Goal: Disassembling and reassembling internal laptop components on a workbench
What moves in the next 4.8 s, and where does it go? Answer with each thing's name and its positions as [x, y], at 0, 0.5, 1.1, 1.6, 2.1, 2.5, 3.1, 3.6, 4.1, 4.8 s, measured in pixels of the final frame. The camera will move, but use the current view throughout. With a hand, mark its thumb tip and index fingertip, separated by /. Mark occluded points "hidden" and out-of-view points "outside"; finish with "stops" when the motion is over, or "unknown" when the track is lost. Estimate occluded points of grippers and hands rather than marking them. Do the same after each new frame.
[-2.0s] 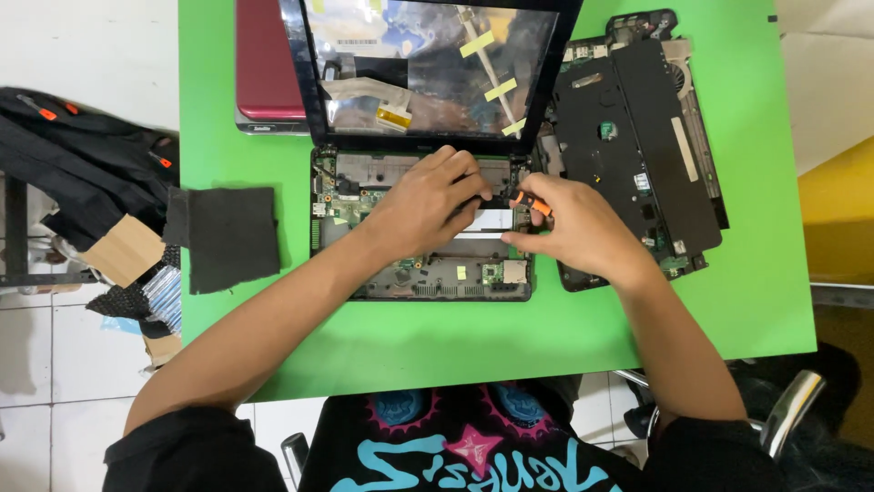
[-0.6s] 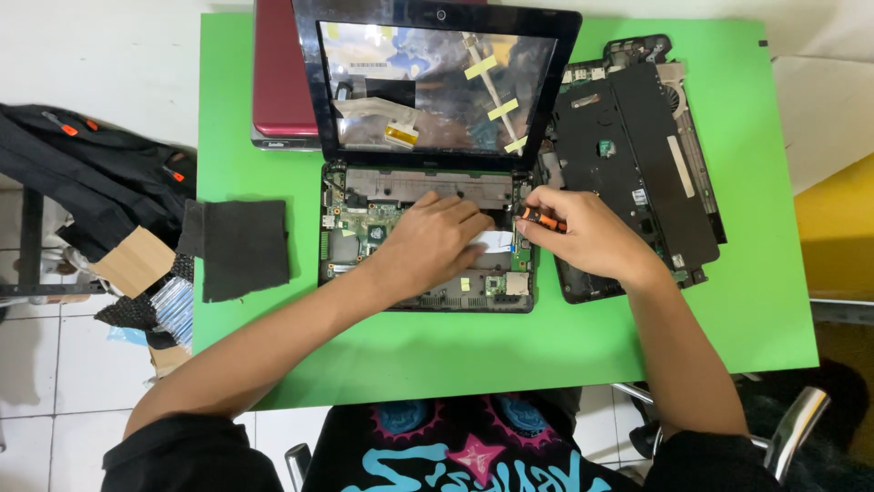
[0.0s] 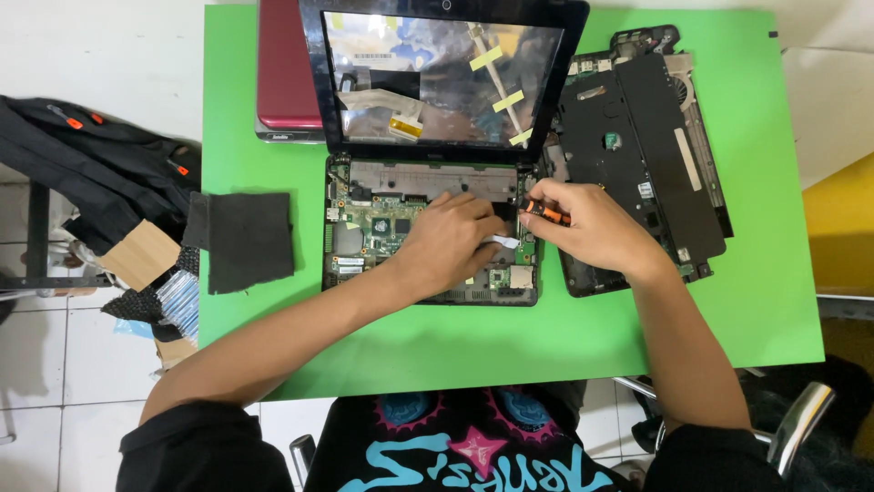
orange and black screwdriver: [549, 213] [546, 212] [552, 210] [552, 211] [551, 210] [552, 213] [485, 275] [508, 258] [456, 247] [422, 219]
wide white ribbon cable: [503, 242] [416, 206] [320, 213] [318, 203] [310, 187] hidden hidden hidden [273, 225] [273, 225]
left hand: [498, 250]/[498, 236] [415, 226]/[423, 203] [305, 189]/[294, 166] [300, 199]/[311, 184] [306, 199]/[303, 181] [303, 203]/[291, 195] [346, 209]/[338, 165] [366, 218]/[355, 185] [428, 225]/[417, 198] [411, 213]/[407, 202]
right hand: [530, 222]/[534, 214] [531, 222]/[532, 214] [530, 221]/[534, 208] [534, 221]/[534, 207] [533, 221]/[533, 206] [529, 221]/[530, 206] [491, 313]/[485, 277] [509, 302]/[500, 261] [437, 264]/[432, 268] [408, 235]/[408, 221]

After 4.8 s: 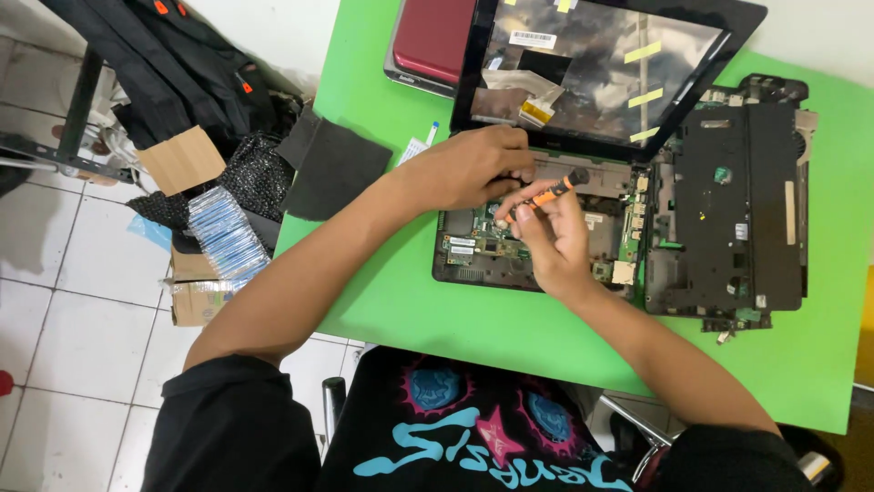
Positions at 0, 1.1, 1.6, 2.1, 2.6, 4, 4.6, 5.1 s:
orange and black screwdriver: [542, 198] [537, 211] [507, 245] [507, 250] [501, 256] [494, 250] [494, 265] [497, 264]
left hand: [516, 190]/[517, 179] [453, 268]/[452, 249] [453, 259]/[456, 249] [455, 257]/[460, 248] [477, 224]/[486, 229] [473, 274]/[507, 248] [472, 270]/[505, 241] [480, 277]/[495, 270]
right hand: [524, 209]/[525, 196] [520, 214]/[513, 211] [485, 247]/[481, 239] [486, 251]/[486, 246] [478, 261]/[479, 251] [481, 260]/[511, 219] [475, 271]/[497, 254] [482, 274]/[507, 258]

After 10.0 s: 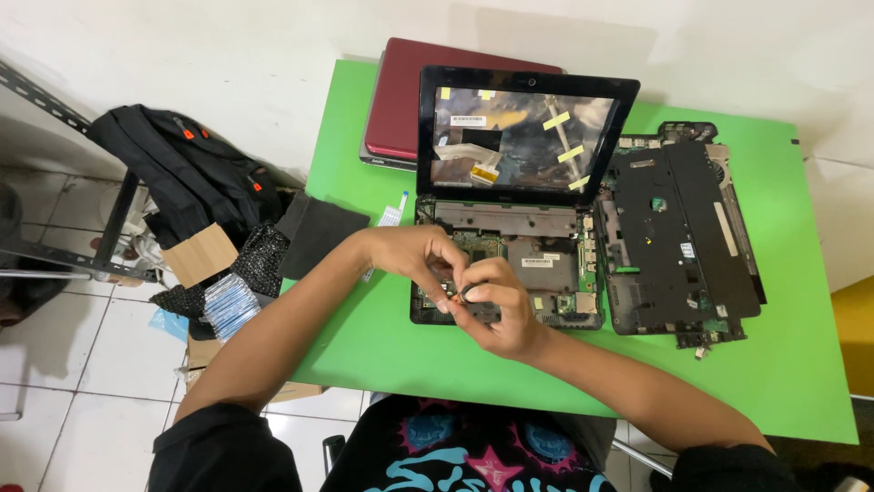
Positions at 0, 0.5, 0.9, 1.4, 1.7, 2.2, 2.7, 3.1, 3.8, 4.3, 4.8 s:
orange and black screwdriver: [460, 295] [460, 289] [457, 288] [459, 276] [463, 282] [460, 272] [460, 279] [479, 265] [519, 226] stops
left hand: [443, 317]/[464, 300] [447, 317]/[456, 292] [443, 313]/[455, 292] [452, 320]/[460, 290] [446, 314]/[463, 296] [448, 305]/[461, 293] [449, 319]/[461, 295] [458, 293]/[466, 283] [468, 263]/[476, 248] [467, 243]/[475, 223] [478, 254]/[487, 230]
right hand: [451, 305]/[472, 295] [451, 299]/[466, 283] [451, 299]/[457, 279] [452, 291]/[462, 266] [458, 293]/[464, 270] [454, 284]/[460, 261] [456, 289]/[468, 263] [472, 272]/[495, 240] [528, 223]/[562, 199] [533, 222]/[564, 199] [524, 223]/[557, 200]

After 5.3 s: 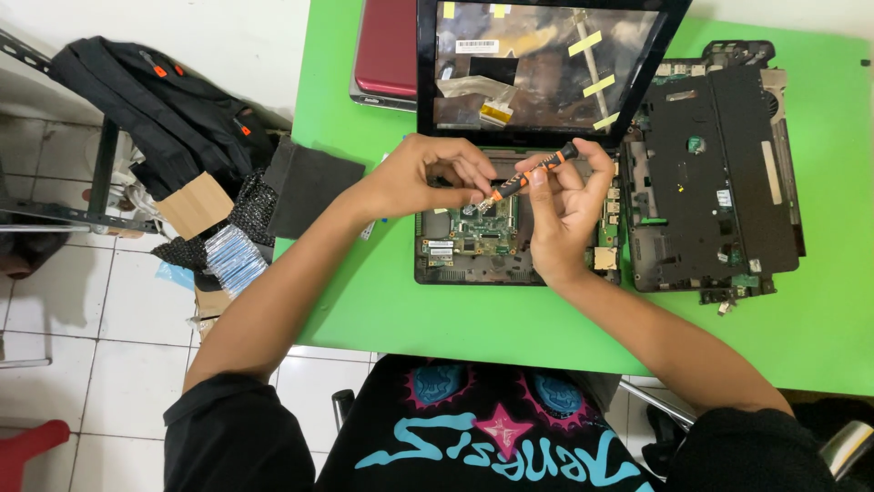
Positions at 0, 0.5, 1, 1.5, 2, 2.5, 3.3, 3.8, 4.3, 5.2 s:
orange and black screwdriver: [530, 175] [524, 181] [514, 202] [521, 187] [521, 186] [515, 184] [564, 133] [549, 158] [544, 149] [491, 141]
left hand: [485, 203]/[498, 177] [474, 176]/[481, 168] [444, 263]/[436, 240] [426, 259]/[437, 256] [430, 261]/[429, 254] [462, 263]/[456, 262] [456, 194]/[454, 181] [427, 195]/[443, 180] [439, 181]/[461, 163] [439, 188]/[445, 163]
right hand: [543, 172]/[581, 143] [530, 177]/[568, 146] [510, 202]/[546, 162] [525, 182]/[555, 146] [524, 180]/[550, 144] [520, 176]/[545, 141] [560, 129]/[603, 86] [536, 162]/[572, 129] [542, 146]/[580, 108] [484, 147]/[507, 113]

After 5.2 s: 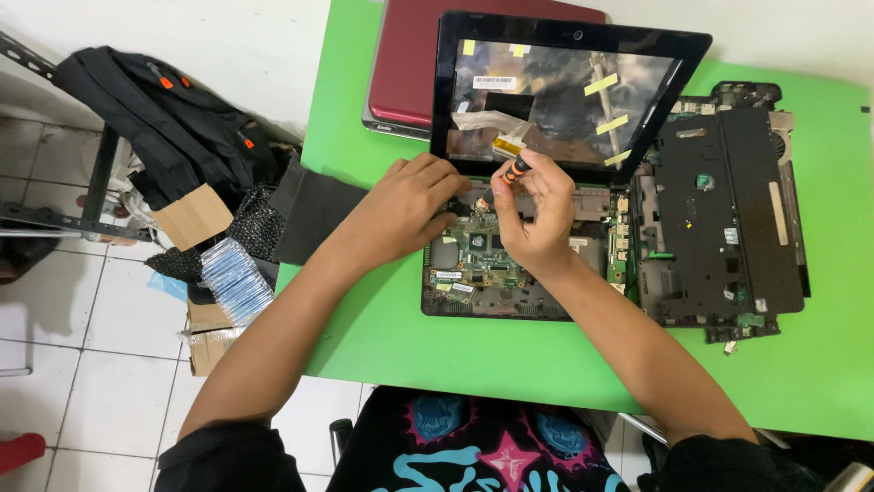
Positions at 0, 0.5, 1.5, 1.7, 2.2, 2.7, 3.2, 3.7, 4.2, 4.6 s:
orange and black screwdriver: [508, 178] [497, 185] [497, 181] [494, 180] [492, 173] [488, 179] [492, 179] [492, 177] [498, 171] [495, 171]
left hand: [452, 220]/[459, 195] [460, 220]/[468, 204] [479, 213]/[476, 196] [478, 213]/[485, 197] [484, 215]/[481, 196] [480, 216]/[480, 193] [484, 215]/[486, 195] [484, 212]/[483, 191] [491, 208]/[492, 185] [492, 207]/[498, 192]
right hand: [500, 183]/[526, 151] [489, 190]/[511, 160] [486, 186]/[505, 158] [481, 184]/[495, 158] [480, 180]/[493, 154] [477, 183]/[483, 160] [485, 181]/[493, 157] [478, 183]/[490, 160] [489, 177]/[498, 157] [488, 177]/[498, 156]

